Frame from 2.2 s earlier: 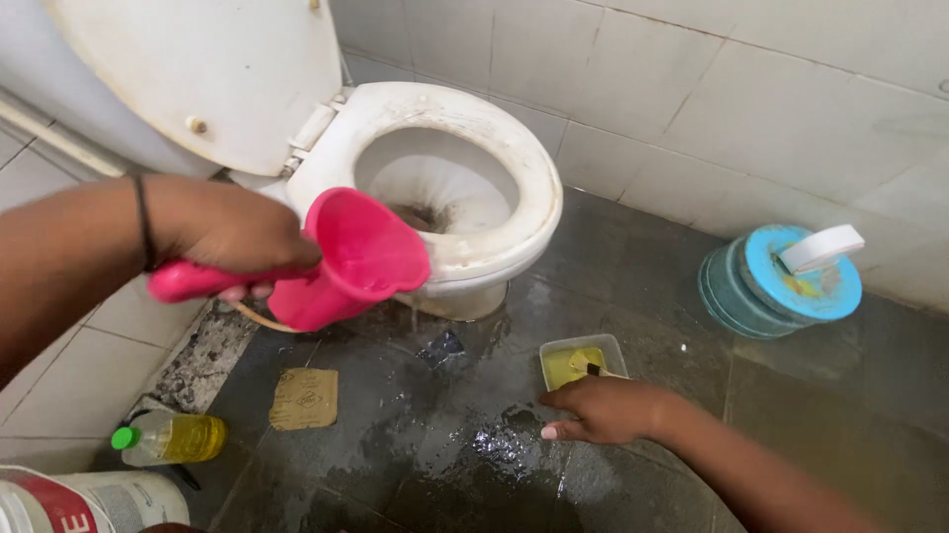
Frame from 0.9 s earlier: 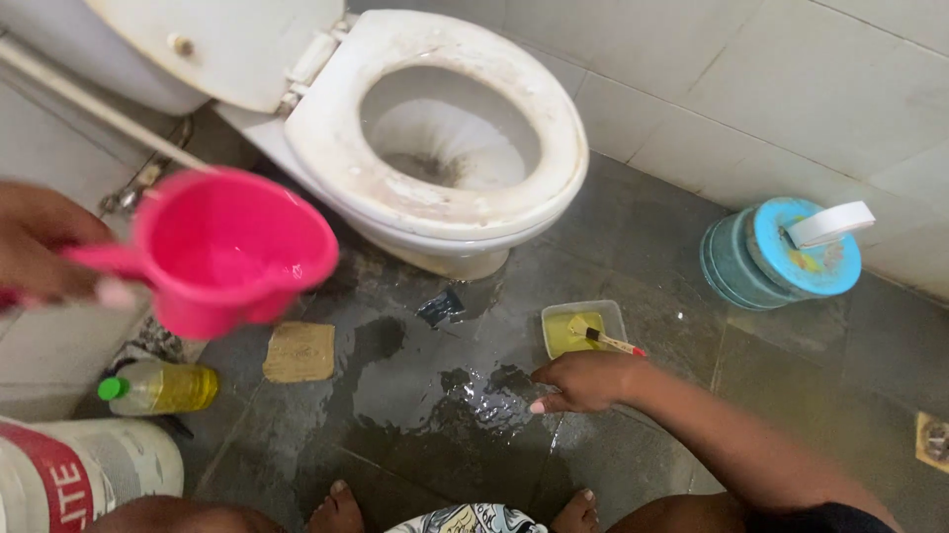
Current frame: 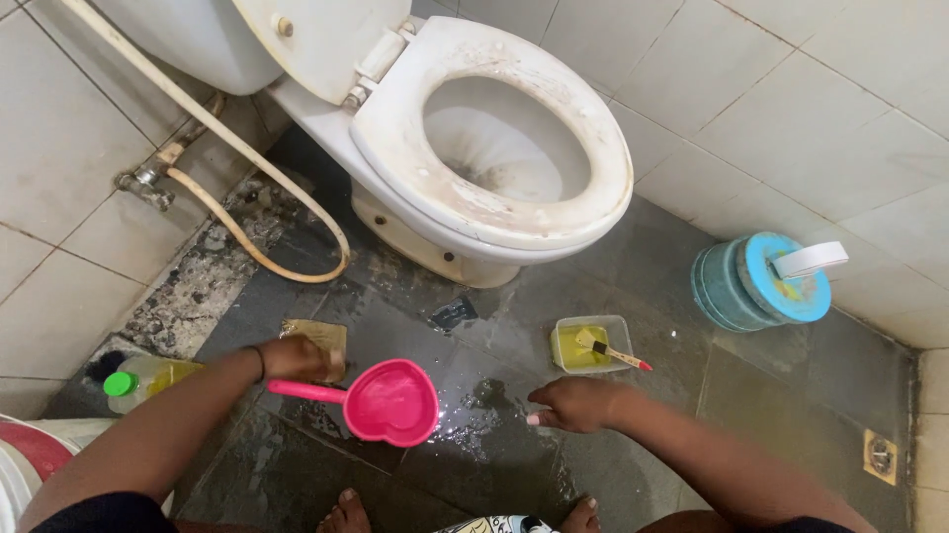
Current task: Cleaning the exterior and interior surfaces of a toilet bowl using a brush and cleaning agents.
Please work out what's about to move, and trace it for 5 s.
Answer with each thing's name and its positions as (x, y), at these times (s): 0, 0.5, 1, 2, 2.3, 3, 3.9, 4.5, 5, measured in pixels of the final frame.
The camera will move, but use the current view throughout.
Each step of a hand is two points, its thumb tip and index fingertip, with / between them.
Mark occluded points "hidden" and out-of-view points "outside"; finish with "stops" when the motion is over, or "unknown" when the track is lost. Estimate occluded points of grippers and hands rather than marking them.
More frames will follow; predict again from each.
tan and black sandpaper sheet: (320, 343) (308, 348) (345, 304) (401, 361) (409, 295) (454, 189) (445, 178) (414, 169) (543, 209)
left hand: (335, 361)/(326, 367) (304, 351)/(288, 308) (339, 333)/(343, 327) (430, 329)/(414, 328) (406, 256)/(423, 263) (403, 233)/(405, 160) (403, 235)/(393, 149) stops
right hand: (531, 422)/(533, 402) (525, 427)/(528, 404) (531, 423)/(534, 398) (485, 405)/(483, 366) (430, 343)/(425, 283) (459, 248)/(443, 196) (469, 224)/(452, 192) (366, 286)/(388, 184) (550, 247)/(534, 211)

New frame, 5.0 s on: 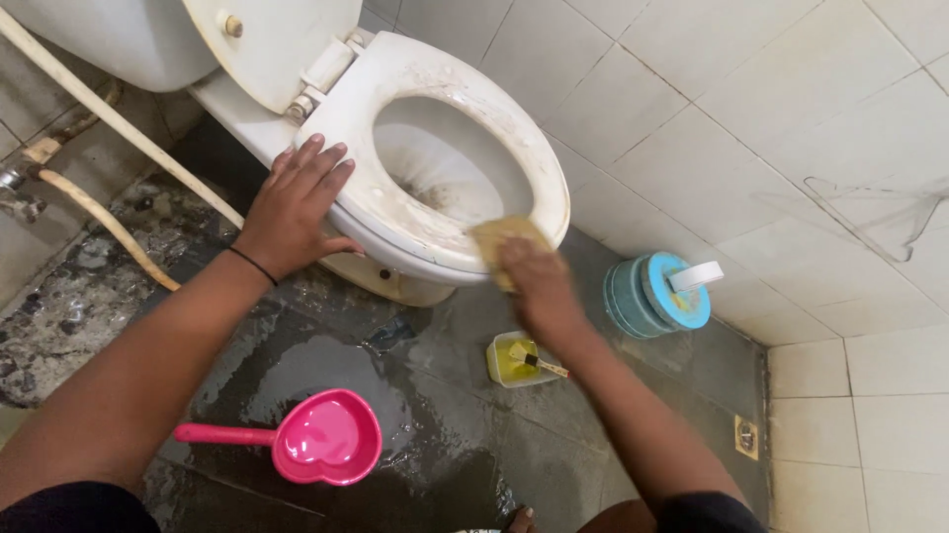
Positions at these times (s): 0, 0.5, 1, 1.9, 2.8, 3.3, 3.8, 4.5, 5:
tan and black sandpaper sheet: (507, 241) (421, 295) (336, 432) stops
paintbrush with red-tipped handle: (541, 363) (541, 363) (541, 363) (556, 356) (620, 247) (379, 129) (368, 120) (432, 188) (436, 193)
left hand: (363, 254)/(353, 164) (329, 237)/(351, 162) (319, 254)/(357, 199) (293, 249)/(296, 252) (333, 327)/(315, 336) (254, 256)/(252, 248) (197, 248)/(193, 239) (203, 253)/(201, 242) (207, 256)/(206, 245)
right hand: (511, 278)/(498, 243) (459, 290)/(432, 287) (424, 406)/(427, 405) (562, 358)/(577, 364) (636, 253)/(625, 251) (391, 115)/(388, 126) (386, 108)/(386, 121) (429, 167)/(431, 178) (432, 168)/(433, 175)

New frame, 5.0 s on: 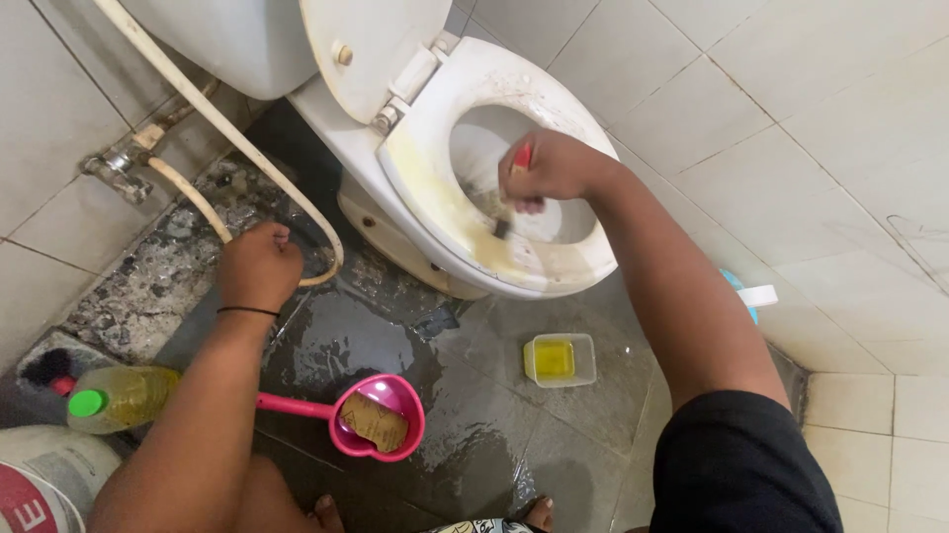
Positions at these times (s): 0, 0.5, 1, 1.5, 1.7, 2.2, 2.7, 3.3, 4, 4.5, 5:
paintbrush with red-tipped handle: (507, 212) (498, 182) (511, 203) (617, 268) (583, 270) (584, 292) (533, 272) (579, 298) (609, 267) (569, 243) (562, 243)
left hand: (285, 242)/(284, 231) (285, 243)/(287, 232) (314, 232)/(320, 220) (321, 208)/(338, 201) (306, 200)/(325, 190) (474, 146)/(480, 118) (484, 157)/(476, 116) stops
right hand: (505, 184)/(505, 191) (499, 162)/(498, 168) (515, 186)/(516, 202) (607, 255)/(598, 261) (594, 269)/(588, 270) (571, 301)/(566, 306) (511, 292)/(509, 298) (538, 315)/(538, 312) (588, 266)/(575, 271) (549, 236)/(541, 243) (537, 245)/(530, 257)

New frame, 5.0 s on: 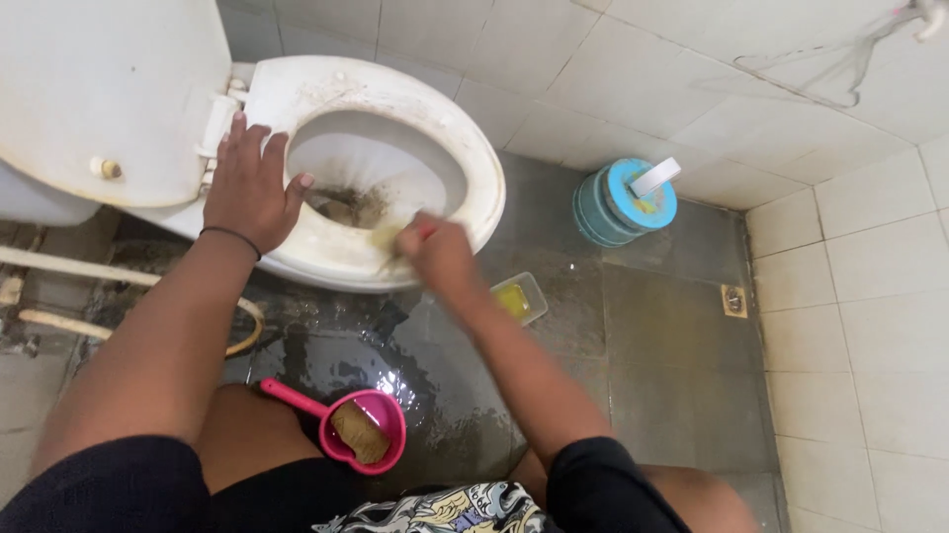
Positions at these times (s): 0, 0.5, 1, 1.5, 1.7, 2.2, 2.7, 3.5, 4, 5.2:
paintbrush with red-tipped handle: (403, 238) (510, 217) (478, 203) (461, 213) (470, 196) (480, 198) (516, 207) (563, 222) (520, 307) (512, 155)
right hand: (409, 235)/(410, 248) (515, 202)/(518, 210) (487, 177)/(490, 182) (461, 187)/(467, 189) (455, 183)/(465, 189) (482, 186)/(482, 196) (505, 214)/(508, 226) (575, 222)/(569, 228) (520, 303)/(524, 305) (518, 152)/(521, 157)

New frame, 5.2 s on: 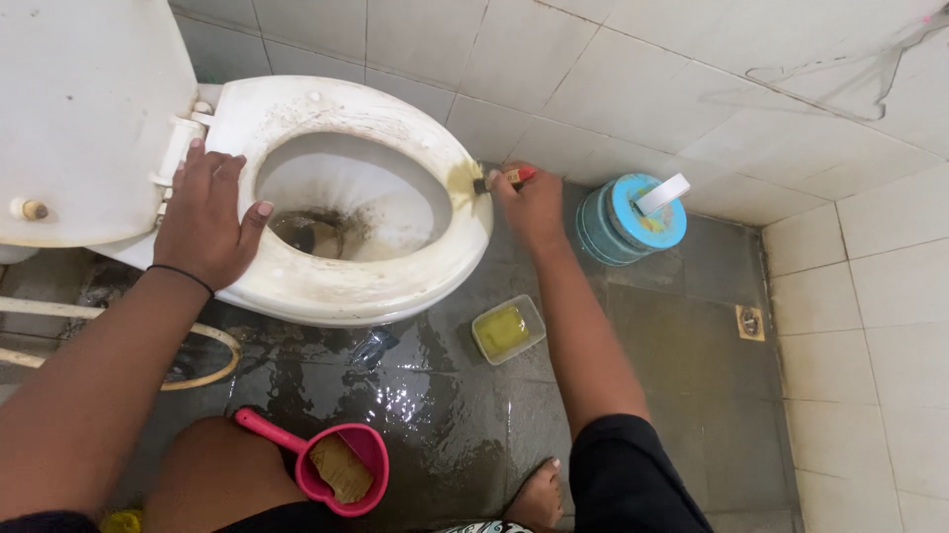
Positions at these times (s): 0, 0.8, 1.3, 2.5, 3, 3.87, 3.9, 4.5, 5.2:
paintbrush with red-tipped handle: (491, 182) (507, 203) (529, 170) (393, 148) (393, 143) (301, 95) (321, 87) (290, 82) (340, 68)
right hand: (497, 179)/(501, 183) (507, 191)/(512, 200) (527, 166)/(531, 166) (402, 165)/(399, 158) (399, 160)/(398, 154) (298, 97)/(302, 96) (316, 90)/(317, 91) (300, 67)/(305, 70) (330, 56)/(347, 65)

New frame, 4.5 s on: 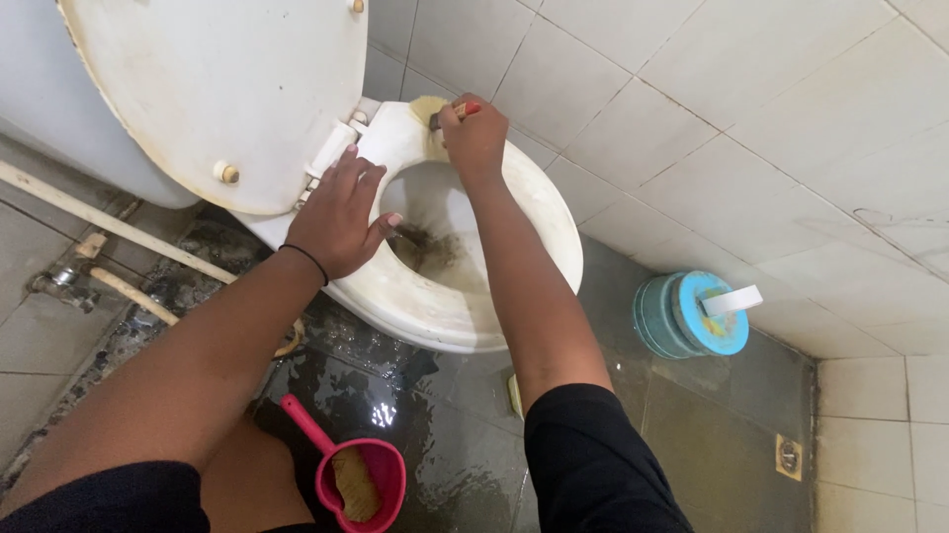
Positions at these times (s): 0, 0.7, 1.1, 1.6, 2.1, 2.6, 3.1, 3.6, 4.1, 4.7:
paintbrush with red-tipped handle: (443, 117) (487, 115) (505, 125) (552, 162) (525, 142) (470, 119) (502, 146) (450, 121) (419, 148) (426, 142)
left hand: (401, 214)/(379, 167) (400, 215)/(381, 168) (397, 212)/(376, 165) (398, 209)/(379, 164) (391, 208)/(376, 162) (393, 209)/(377, 163) (390, 210)/(374, 165) (384, 206)/(366, 158) stops
right hand: (456, 107)/(459, 110) (482, 103)/(493, 113) (496, 103)/(508, 114) (555, 147)/(555, 158) (528, 138)/(529, 147) (472, 121)/(480, 128) (498, 143)/(500, 146) (446, 120)/(443, 121) (413, 163)/(417, 158) (418, 158)/(419, 157)

